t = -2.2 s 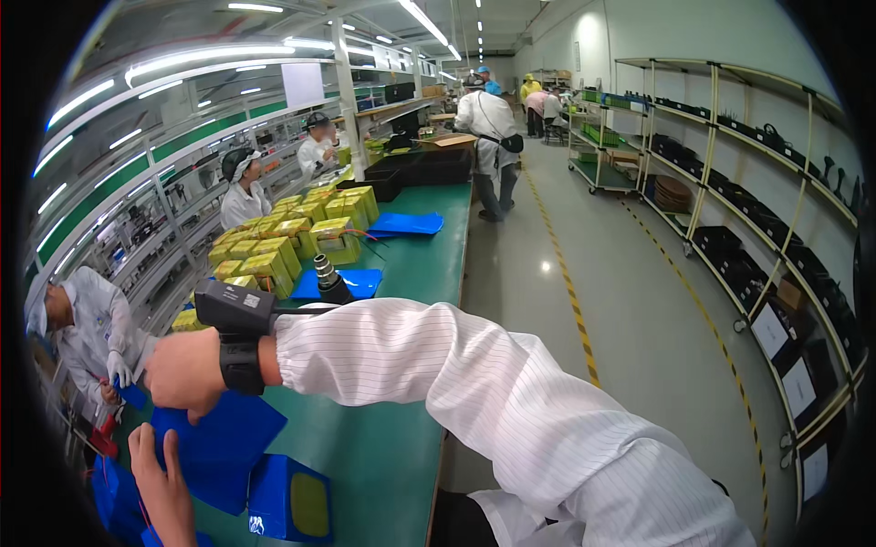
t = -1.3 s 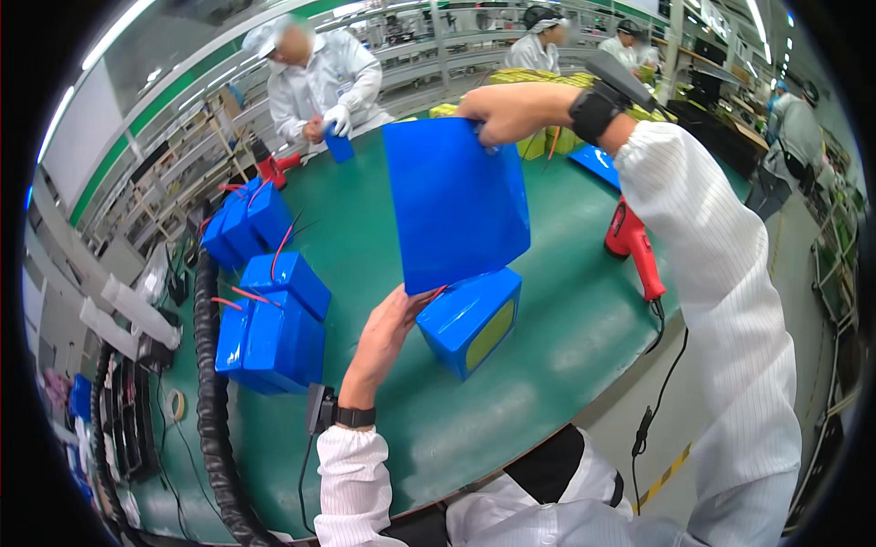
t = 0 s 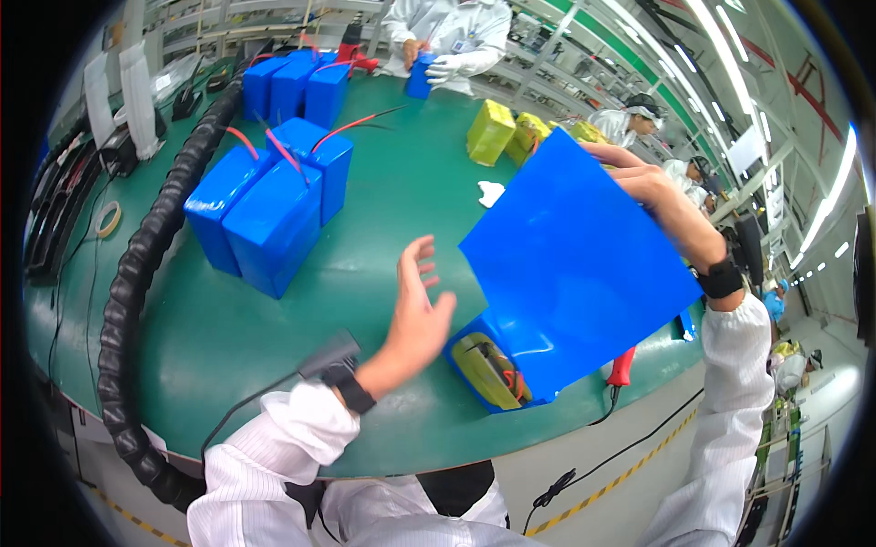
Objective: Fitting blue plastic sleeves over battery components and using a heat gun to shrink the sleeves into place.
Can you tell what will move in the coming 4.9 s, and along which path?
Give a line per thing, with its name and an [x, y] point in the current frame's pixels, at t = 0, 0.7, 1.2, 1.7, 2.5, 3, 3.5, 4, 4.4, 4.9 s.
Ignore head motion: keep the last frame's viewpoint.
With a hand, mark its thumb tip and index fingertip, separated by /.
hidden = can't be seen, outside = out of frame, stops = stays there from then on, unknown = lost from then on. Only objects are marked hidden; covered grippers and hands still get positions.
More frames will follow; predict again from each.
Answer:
blue plastic shrink sleeve: [575, 267] [536, 267] [534, 279] [539, 282] [550, 228] [587, 237] [570, 247] [567, 258] [574, 267] [582, 281]
left hand: [449, 294]/[435, 240] [519, 280]/[475, 169] [543, 219]/[530, 118] [497, 196]/[508, 165] [546, 202]/[535, 174] [557, 200]/[550, 179] [556, 189]/[532, 163] [527, 198]/[533, 166] [552, 260]/[558, 156] [549, 250]/[549, 150]
right hand: [606, 225]/[580, 200] [560, 203]/[550, 186] [539, 195]/[537, 189] [547, 203]/[544, 189] [605, 190]/[582, 156] [564, 316]/[682, 230] [586, 284]/[662, 214] [591, 308]/[648, 231] [604, 306]/[645, 248] [617, 327]/[655, 266]

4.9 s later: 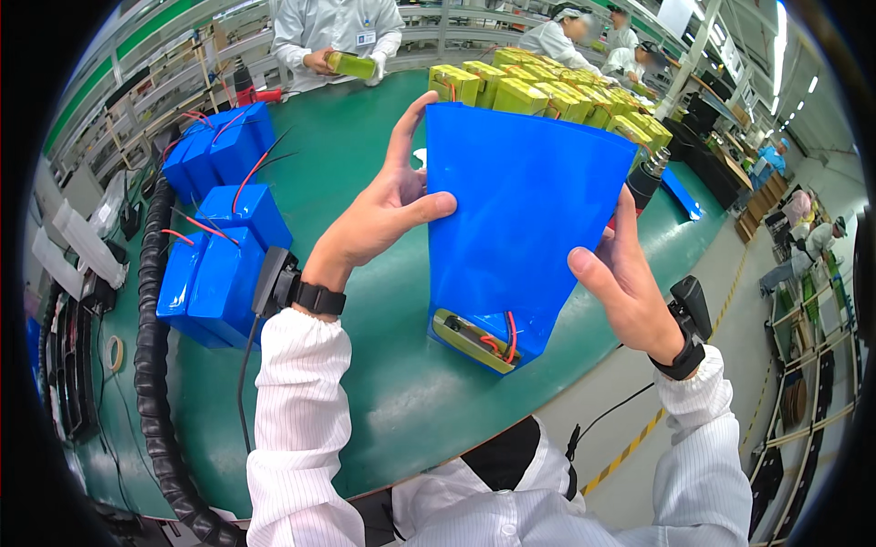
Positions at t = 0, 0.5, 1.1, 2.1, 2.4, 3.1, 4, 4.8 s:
blue plastic shrink sleeve: [517, 219] [535, 219] [503, 209] [527, 200] [523, 202] [526, 196] [556, 216] [557, 216]
left hand: [463, 204]/[434, 101] [500, 320]/[466, 175] [449, 273]/[442, 228] [445, 236]/[461, 208] [448, 231]/[465, 207] [456, 233]/[468, 206] [468, 248]/[474, 220] [463, 252]/[476, 224]
right hand: [572, 255]/[601, 167] [564, 277]/[610, 175] [538, 274]/[599, 163] [542, 315]/[558, 234] [556, 310]/[558, 234] [557, 302]/[548, 229] [578, 322]/[571, 291] [574, 328]/[565, 307]

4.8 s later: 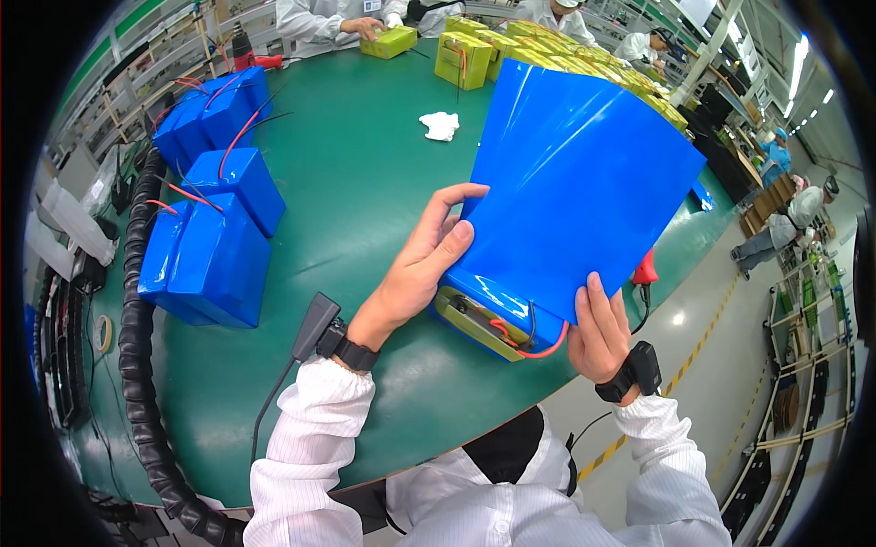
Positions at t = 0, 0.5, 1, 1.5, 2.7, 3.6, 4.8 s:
blue plastic shrink sleeve: [575, 189] [573, 201] [568, 204] [564, 207] [562, 228] [581, 241] [567, 225]
blue-wrapped battery pack with wires: [495, 315] [495, 315] [495, 315] [495, 315] [495, 315] [474, 330] [455, 334]
left hand: [470, 222]/[484, 192] [460, 263]/[472, 187] [441, 300]/[472, 193] [463, 281]/[461, 199] [466, 290]/[455, 214] [478, 301]/[476, 212] [480, 292]/[483, 203]
right hand: [585, 313]/[578, 290] [571, 329]/[564, 309] [564, 339]/[555, 319] [541, 358]/[534, 324] [638, 194]/[636, 180] [573, 245]/[571, 219] [656, 202]/[647, 194]

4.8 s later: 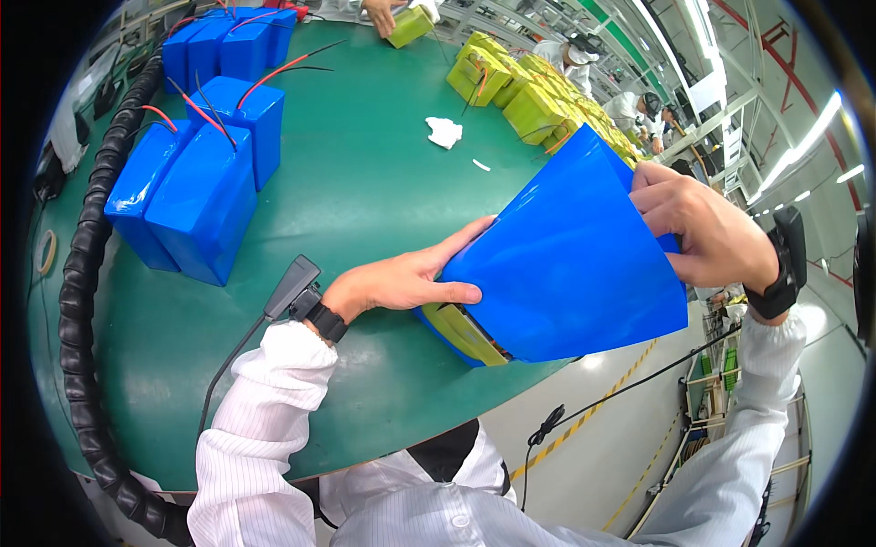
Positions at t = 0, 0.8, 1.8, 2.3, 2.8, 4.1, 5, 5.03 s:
blue plastic shrink sleeve: [575, 260] [564, 262] [556, 259] [555, 264] [544, 260] [535, 265] [501, 285] [499, 287]
blue-wrapped battery pack with wires: [465, 332] [475, 333] [474, 335] [463, 332] [474, 342] [491, 354] [497, 295] [495, 293]
left hand: [482, 299]/[489, 220] [453, 342]/[484, 236] [465, 340]/[498, 234] [462, 337]/[490, 224] [470, 348]/[471, 246] [454, 345]/[458, 257] [481, 335]/[458, 243] [472, 340]/[454, 249]
right hand: [652, 260]/[646, 253] [523, 337]/[538, 306] [522, 355]/[575, 332] [514, 354]/[561, 329] [500, 362]/[548, 322] [499, 362]/[538, 323] [492, 346]/[516, 299] [486, 349]/[512, 301]

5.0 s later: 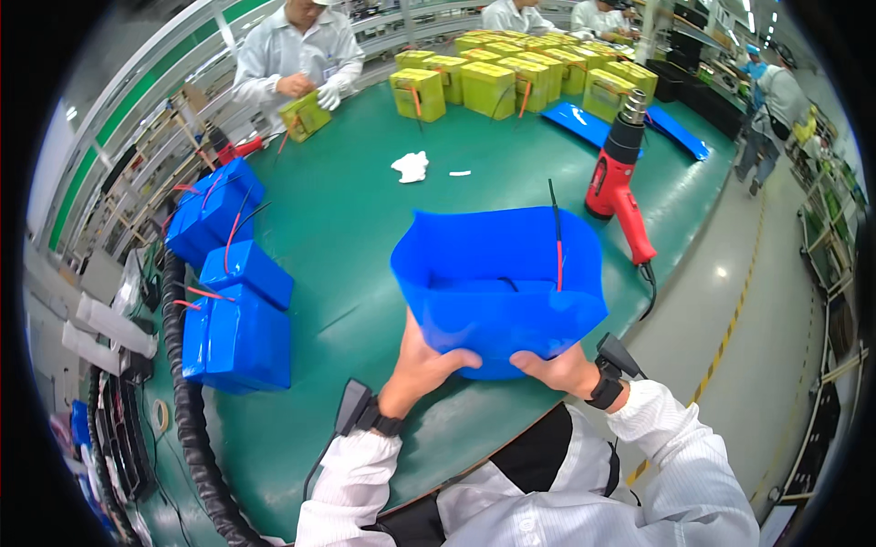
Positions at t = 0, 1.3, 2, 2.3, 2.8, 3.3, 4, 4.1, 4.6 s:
blue plastic shrink sleeve: [500, 294] [492, 355] [535, 367] [539, 363] [503, 349] [433, 299] stops
blue-wrapped battery pack with wires: [493, 304] [492, 369] [520, 376] [524, 368] [499, 358] hidden hidden hidden hidden
left hand: [486, 359]/[444, 279] [515, 406]/[450, 367] [520, 418]/[462, 375] [518, 414]/[455, 375] [504, 422]/[460, 366] [427, 330]/[389, 311] [455, 370]/[401, 334] [443, 362]/[396, 331] [444, 349]/[410, 326]
right hand: [510, 359]/[525, 298] [524, 345]/[547, 318] [543, 353]/[536, 332] [569, 220]/[564, 165] [538, 380]/[528, 314] [461, 278]/[458, 275] [495, 348]/[482, 273] [487, 340]/[479, 276] [482, 316]/[475, 273]

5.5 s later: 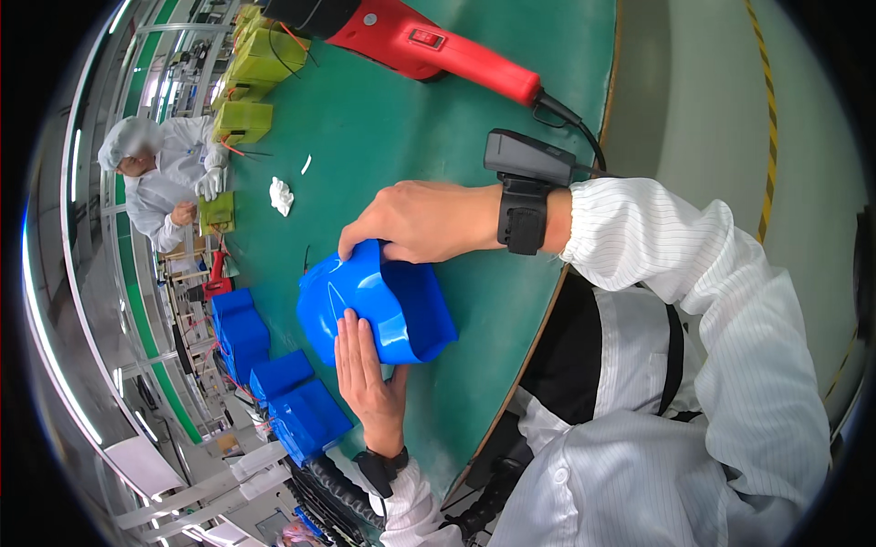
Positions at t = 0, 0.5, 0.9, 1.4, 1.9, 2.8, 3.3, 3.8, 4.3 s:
blue plastic shrink sleeve: [376, 308] [371, 308] [388, 304] [426, 286] [450, 244] [406, 288] [404, 288] [392, 299] [392, 300]
red heat gun: [397, 38] [397, 38] [397, 38] [397, 38] [397, 38] [397, 38] outside [643, 95] [627, 78]
left hand: [401, 353]/[359, 318] [295, 367]/[293, 346] [341, 390]/[359, 368] [461, 374]/[440, 361] [462, 370]/[430, 344] [403, 360]/[390, 351] [414, 355]/[385, 343] [402, 357]/[375, 352] [402, 358]/[374, 351]
right hand: [387, 251]/[348, 249] [402, 242]/[381, 226] [406, 225]/[391, 209] [422, 202]/[423, 193] [489, 147]/[482, 126] outside/[466, 17] [541, 6]/[545, 17] [680, 154]/[689, 88] [660, 157]/[668, 76]

